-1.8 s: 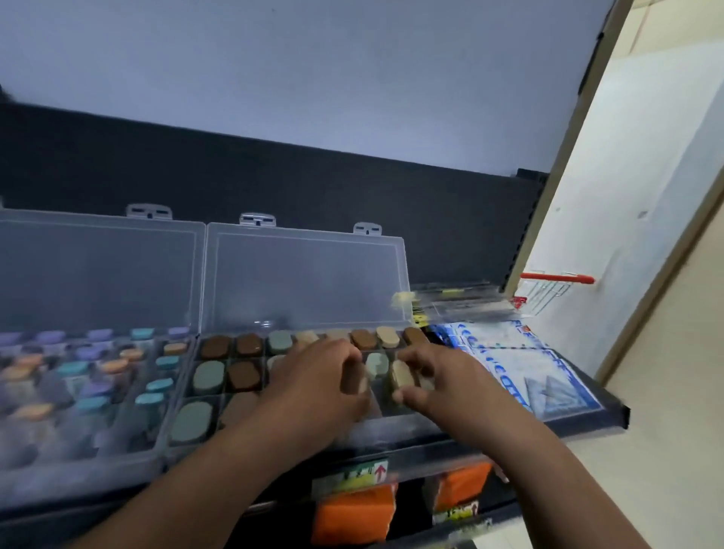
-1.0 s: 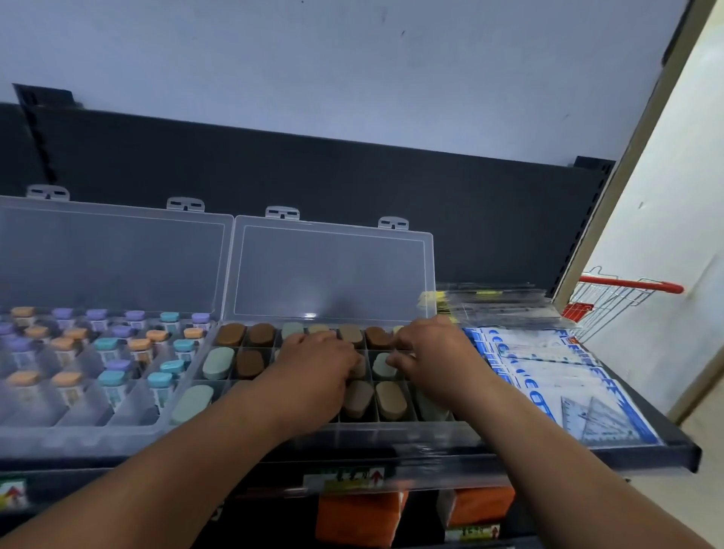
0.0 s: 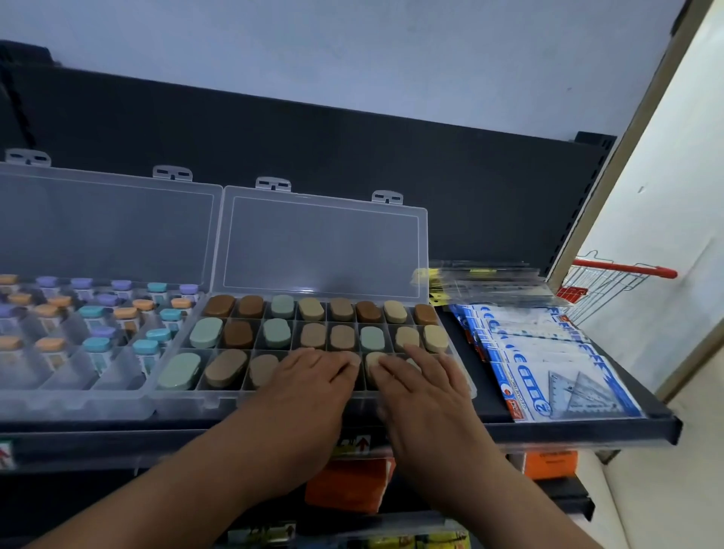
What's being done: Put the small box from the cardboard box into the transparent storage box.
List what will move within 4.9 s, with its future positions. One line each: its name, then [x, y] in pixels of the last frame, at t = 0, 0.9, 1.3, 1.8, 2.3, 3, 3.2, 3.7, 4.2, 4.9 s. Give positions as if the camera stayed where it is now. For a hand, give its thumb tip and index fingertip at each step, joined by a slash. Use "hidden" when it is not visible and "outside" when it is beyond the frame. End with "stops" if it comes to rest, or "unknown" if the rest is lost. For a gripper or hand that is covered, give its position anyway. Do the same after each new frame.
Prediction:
left hand: [351, 394]/[374, 336] [319, 413]/[329, 335] [360, 398]/[372, 341] [316, 393]/[319, 339] [211, 414]/[238, 388] [172, 409]/[203, 384] [167, 394]/[204, 378] [220, 356]/[231, 302] [367, 333]/[372, 318] [374, 318]/[368, 301]
right hand: [387, 415]/[383, 390] [401, 401]/[399, 350] [372, 430]/[371, 404] [333, 389]/[329, 329] [248, 425]/[262, 393] [201, 356]/[211, 322] [203, 355]/[221, 335] [264, 339]/[283, 302] [383, 323]/[392, 313] [403, 321]/[411, 321]

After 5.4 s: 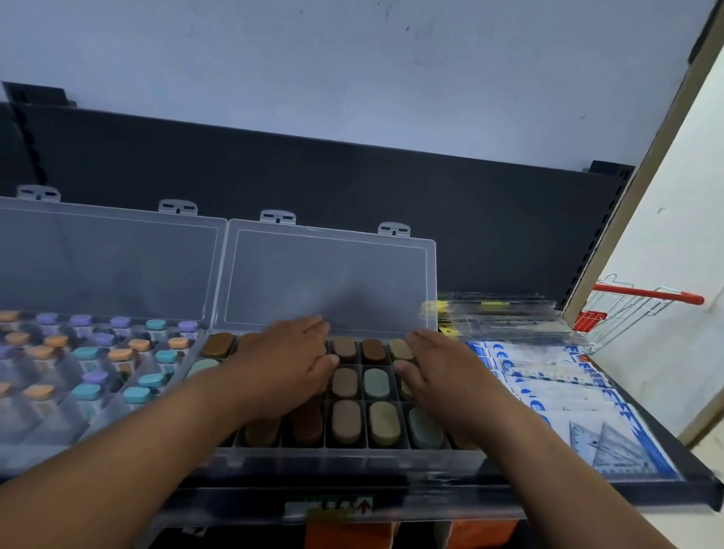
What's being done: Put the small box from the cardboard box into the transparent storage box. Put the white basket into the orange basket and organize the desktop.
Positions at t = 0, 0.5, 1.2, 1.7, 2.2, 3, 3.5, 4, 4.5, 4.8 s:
left hand: [340, 348]/[336, 318] [235, 357]/[242, 356] outside/[17, 301] outside outside outside outside outside outside outside
right hand: [394, 358]/[403, 350] [295, 372]/[317, 359] [83, 390]/[115, 329] outside/[10, 382] outside outside outside outside outside outside

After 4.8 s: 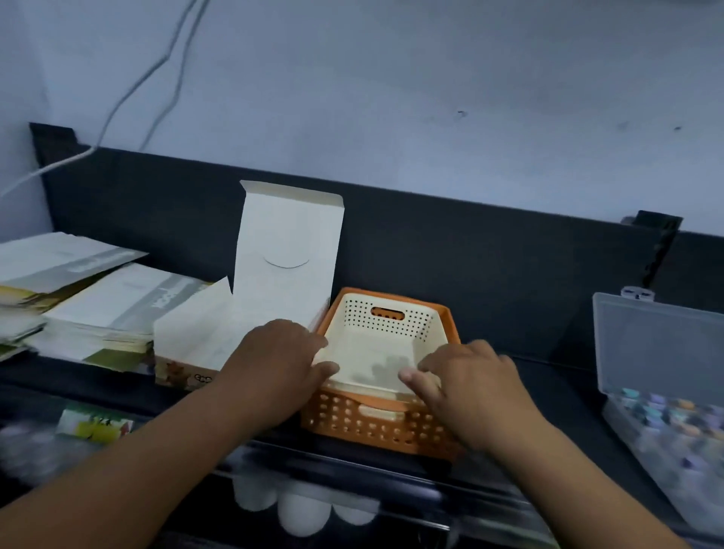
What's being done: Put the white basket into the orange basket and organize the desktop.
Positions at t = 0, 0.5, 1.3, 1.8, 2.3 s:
white perforated basket: [379, 353] [359, 346] stops
open cardboard display box: [255, 311] [278, 321] [279, 327] [282, 328] [275, 317]
left hand: [341, 356]/[331, 341] [253, 280]/[242, 249] [236, 308]/[230, 291] [228, 362]/[232, 348] [230, 351]/[219, 357]
right hand: [402, 363]/[417, 373] [314, 209]/[328, 180] [316, 224]/[325, 193] [296, 291]/[301, 268] [313, 331]/[311, 338]

